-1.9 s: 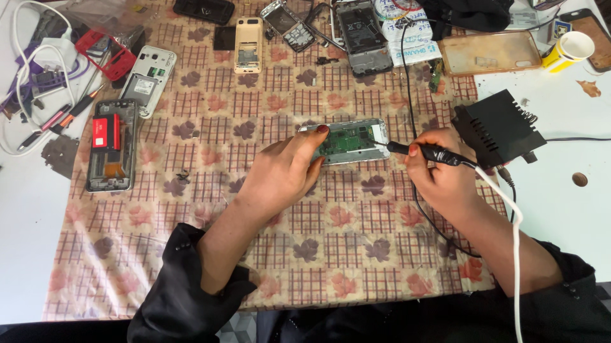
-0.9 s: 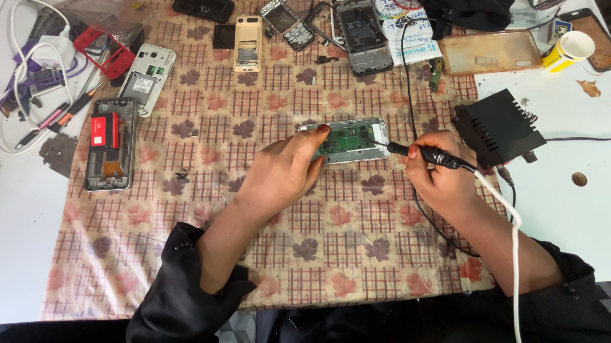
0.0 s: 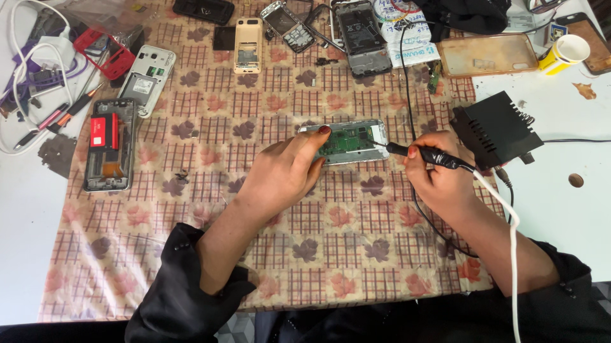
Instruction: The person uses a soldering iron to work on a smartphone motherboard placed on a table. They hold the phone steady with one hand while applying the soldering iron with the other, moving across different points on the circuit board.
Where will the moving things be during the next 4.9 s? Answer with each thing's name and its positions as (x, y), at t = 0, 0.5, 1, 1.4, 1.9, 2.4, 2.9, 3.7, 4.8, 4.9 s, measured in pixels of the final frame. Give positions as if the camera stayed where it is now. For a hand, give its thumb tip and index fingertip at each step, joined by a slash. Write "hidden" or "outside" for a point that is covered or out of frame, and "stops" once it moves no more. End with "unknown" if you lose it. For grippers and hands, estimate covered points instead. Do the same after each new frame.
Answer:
black soldering iron with white cord: (427, 154) (426, 157) (427, 156) (427, 158) (433, 155) (430, 154) (427, 156) (432, 150) (442, 138) (442, 138)
right hand: (412, 149)/(421, 145) (411, 150)/(420, 146) (411, 149)/(420, 146) (411, 151)/(420, 147) (418, 147)/(427, 146) (416, 146)/(425, 145) (414, 149)/(422, 147) (422, 142)/(428, 143) (431, 129)/(436, 132) (429, 130)/(436, 133)

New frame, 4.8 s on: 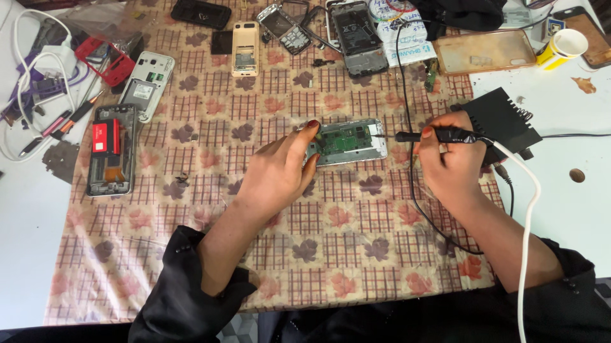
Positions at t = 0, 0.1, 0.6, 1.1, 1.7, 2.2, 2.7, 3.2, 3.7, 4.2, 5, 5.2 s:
black soldering iron with white cord: (437, 136) (437, 136) (431, 144) (434, 139) (432, 145) (430, 153) (426, 154) (433, 154) (405, 153) (400, 149) (426, 139) (430, 139)
left hand: (314, 155)/(310, 125) (314, 156)/(311, 125) (314, 156)/(308, 123) (315, 157)/(309, 122) (314, 157)/(308, 123) (315, 157)/(311, 125) (315, 158)/(313, 130) (311, 151)/(304, 122) (285, 155)/(275, 137) (272, 157)/(262, 148) (319, 144)/(301, 120) (322, 142)/(302, 117)
right hand: (426, 128)/(432, 131) (425, 129)/(431, 131) (420, 137)/(427, 136) (424, 133)/(431, 133) (419, 137)/(426, 136) (416, 145)/(423, 144) (413, 145)/(422, 145) (419, 147)/(428, 145) (391, 151)/(401, 143) (383, 150)/(394, 142) (411, 140)/(421, 135) (414, 138)/(426, 134)

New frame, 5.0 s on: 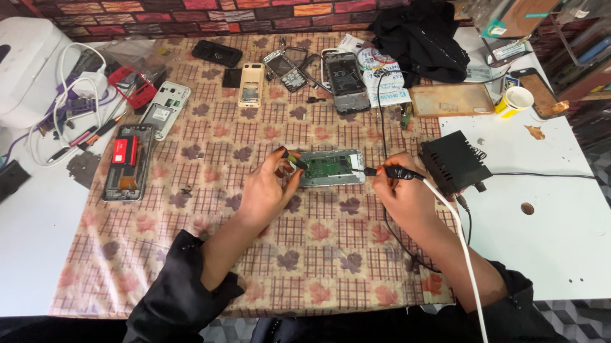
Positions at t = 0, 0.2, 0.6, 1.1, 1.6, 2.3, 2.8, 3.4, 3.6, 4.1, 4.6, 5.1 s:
black soldering iron with white cord: (390, 172) (393, 173) (393, 176) (396, 180) (392, 182) (389, 185) (390, 183) (388, 184) (386, 187) (388, 180) stops
left hand: (299, 172)/(284, 151) (301, 171)/(284, 149) (299, 173)/(290, 161) (299, 172)/(285, 159) (302, 173)/(288, 161) stops

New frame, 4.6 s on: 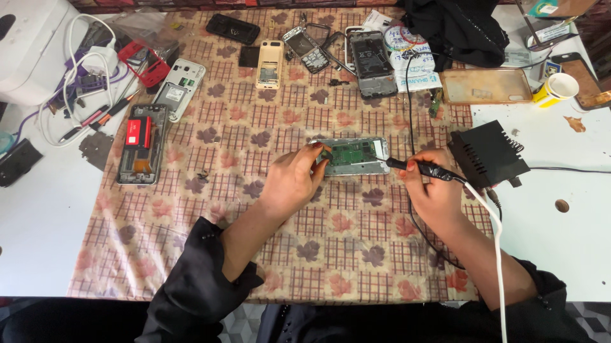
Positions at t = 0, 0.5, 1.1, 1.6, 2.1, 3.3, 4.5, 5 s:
right hand: (407, 163)/(416, 163) (407, 165)/(414, 162) (405, 167)/(412, 165) (418, 157)/(421, 157) (409, 161)/(415, 161) (419, 155)/(423, 155) (415, 159)/(420, 161) (413, 163)/(419, 163)

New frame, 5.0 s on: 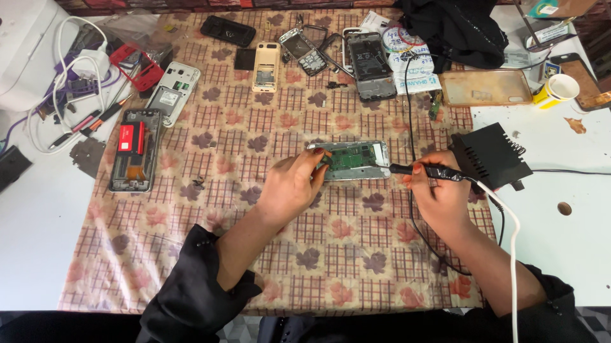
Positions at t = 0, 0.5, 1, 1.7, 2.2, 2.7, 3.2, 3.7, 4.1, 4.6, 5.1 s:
black soldering iron with white cord: (425, 171) (422, 174) (426, 166) (423, 173) (418, 183) (420, 176) (418, 180) (421, 175) (424, 170) (422, 170) (419, 179)
right hand: (415, 167)/(420, 167) (411, 169)/(418, 169) (419, 162)/(422, 162) (411, 170)/(418, 169) (406, 177)/(414, 174) (409, 173)/(415, 171) (404, 176)/(413, 173) (408, 170)/(415, 170) (413, 166)/(420, 167) (413, 167)/(417, 166) (406, 177)/(413, 173)

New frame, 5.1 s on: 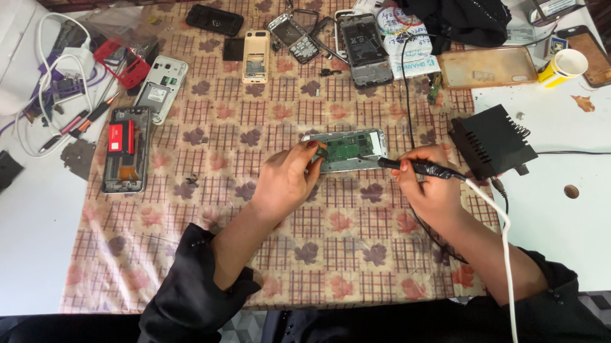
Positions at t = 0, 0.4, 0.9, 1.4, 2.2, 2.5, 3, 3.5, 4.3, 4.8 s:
black soldering iron with white cord: (415, 167) (413, 170) (417, 161) (412, 172) (414, 166) (404, 178) (417, 156) (415, 163) stops
right hand: (402, 165)/(409, 160) (399, 168)/(408, 161) (405, 160)/(410, 157) (398, 169)/(407, 164) (400, 163)/(407, 159) (390, 176)/(399, 166) (407, 155)/(413, 152) (403, 163)/(408, 159) stops

